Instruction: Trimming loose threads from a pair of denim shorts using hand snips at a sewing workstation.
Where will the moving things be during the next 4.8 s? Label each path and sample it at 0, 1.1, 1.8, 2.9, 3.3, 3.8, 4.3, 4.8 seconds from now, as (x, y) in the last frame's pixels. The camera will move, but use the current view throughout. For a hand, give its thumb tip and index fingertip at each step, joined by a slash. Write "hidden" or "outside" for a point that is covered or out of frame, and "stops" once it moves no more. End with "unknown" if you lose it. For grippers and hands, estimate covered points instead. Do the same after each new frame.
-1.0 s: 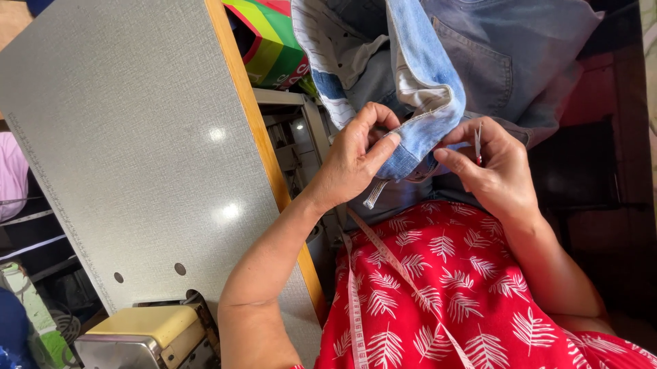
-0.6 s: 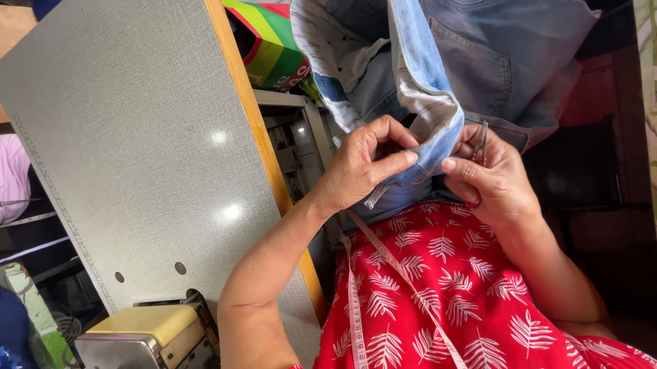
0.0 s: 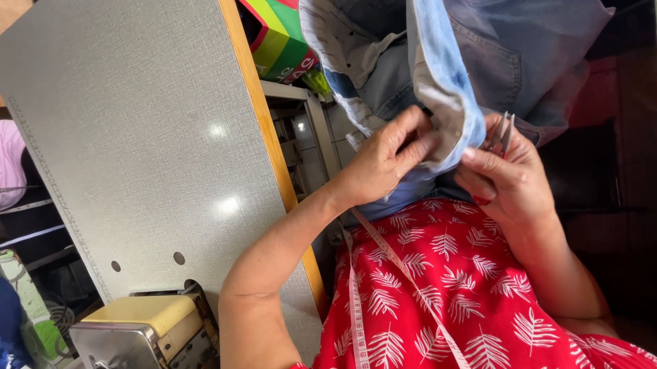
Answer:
metal thread snips: (499, 144) (488, 136) (484, 136) (473, 161) (469, 169) (472, 167) (492, 145) (467, 152)
left hand: (436, 137)/(425, 148) (441, 152)/(425, 114) (438, 162)/(428, 117) (431, 152)/(418, 121) (429, 157)/(428, 138) (440, 144)/(440, 150) (443, 132)/(440, 140) (449, 135)/(444, 144)
right hand: (466, 154)/(475, 139) (458, 149)/(464, 149) (456, 149)/(461, 150) (455, 167)/(464, 154) (440, 160)/(443, 158) (448, 152)/(449, 153) (458, 148)/(477, 137) (465, 162)/(471, 151)

